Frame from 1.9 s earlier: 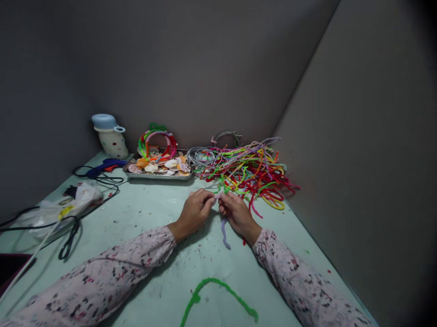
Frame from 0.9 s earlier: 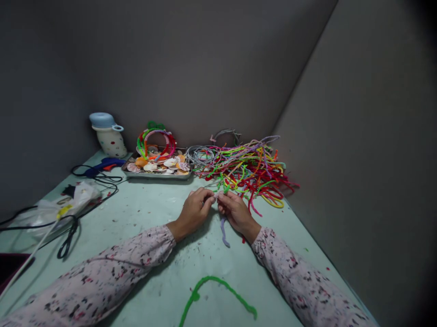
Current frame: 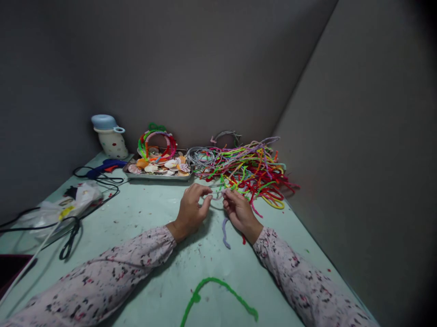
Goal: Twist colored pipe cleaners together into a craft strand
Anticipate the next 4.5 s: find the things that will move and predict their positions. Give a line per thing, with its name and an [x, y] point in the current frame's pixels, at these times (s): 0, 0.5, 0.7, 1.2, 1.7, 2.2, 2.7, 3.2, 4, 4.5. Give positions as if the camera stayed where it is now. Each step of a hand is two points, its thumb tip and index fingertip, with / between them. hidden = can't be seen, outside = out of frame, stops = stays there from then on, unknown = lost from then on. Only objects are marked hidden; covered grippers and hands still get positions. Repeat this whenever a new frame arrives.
pale pink pipe cleaner: [216, 198] [220, 199] [221, 200] [218, 199] [217, 199] [216, 200] [216, 200] [217, 200] [217, 207] [217, 211]
left hand: [210, 197]/[212, 194] [215, 205]/[221, 192] [216, 206]/[221, 195] [214, 200]/[218, 195] [214, 199]/[217, 199] [214, 200]/[217, 201] [212, 203]/[217, 200] [213, 200]/[217, 199] stops
right hand: [227, 191]/[228, 192] [229, 188]/[230, 190] [230, 188]/[230, 190] [224, 193]/[223, 195] [222, 195]/[221, 198] stops

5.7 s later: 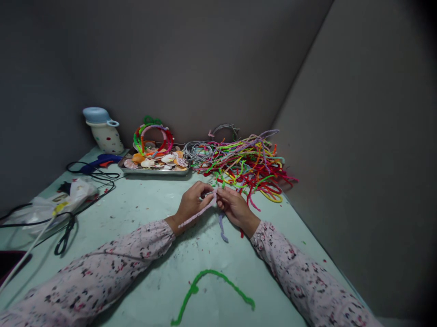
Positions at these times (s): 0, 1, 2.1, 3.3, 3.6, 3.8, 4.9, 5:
pale pink pipe cleaner: [210, 203] [206, 191] [209, 190] [211, 190] stops

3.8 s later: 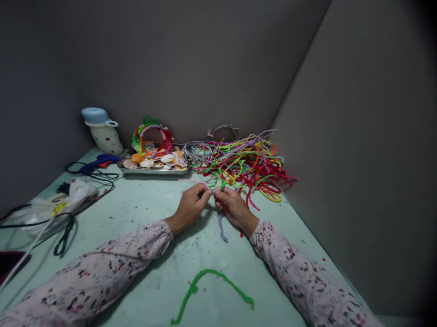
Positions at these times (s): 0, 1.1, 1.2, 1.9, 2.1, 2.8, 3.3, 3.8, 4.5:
left hand: [211, 191]/[209, 198] [211, 191]/[209, 198] [211, 190]/[209, 198] [211, 190]/[208, 198] [212, 191]/[208, 199] [213, 191]/[208, 198] [213, 192]/[211, 191] stops

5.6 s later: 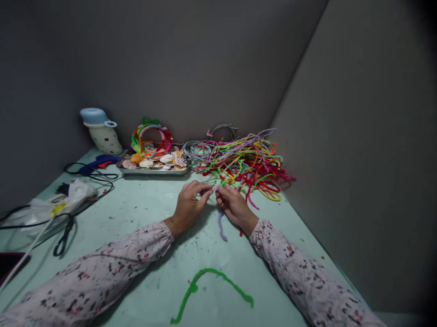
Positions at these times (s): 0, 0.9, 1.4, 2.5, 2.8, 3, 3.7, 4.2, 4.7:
right hand: [220, 187]/[219, 191] [219, 187]/[219, 190] [220, 187]/[220, 190] [220, 187]/[219, 191] [221, 186]/[218, 190] [219, 188]/[217, 192] [219, 187]/[218, 190] [222, 185]/[222, 187] [228, 181]/[228, 184]

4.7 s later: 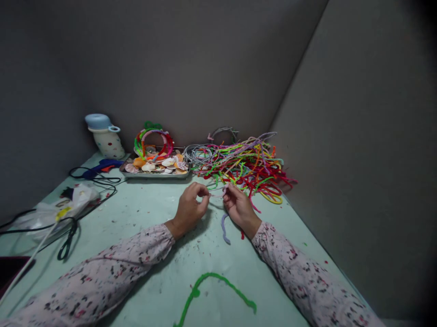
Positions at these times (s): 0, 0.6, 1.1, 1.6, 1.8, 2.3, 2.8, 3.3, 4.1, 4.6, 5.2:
pale pink pipe cleaner: [216, 197] [219, 198] [217, 201] [215, 195] [216, 195] [215, 197] [215, 198] [215, 198] [210, 207] [206, 200] [206, 195]
left hand: [207, 194]/[208, 195] [213, 199]/[218, 192] [209, 193]/[212, 190] [213, 197]/[216, 194] [213, 197]/[215, 195] [212, 196]/[215, 199] stops
right hand: [229, 184]/[230, 187] [230, 184]/[229, 186] [226, 187]/[225, 188] [221, 191]/[218, 194] stops

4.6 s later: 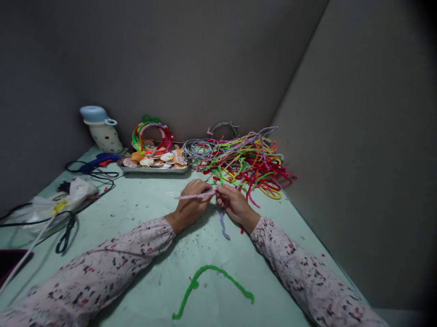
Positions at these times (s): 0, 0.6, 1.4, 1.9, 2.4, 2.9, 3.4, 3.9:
pale pink pipe cleaner: [206, 194] [205, 189] [207, 186] [211, 188] stops

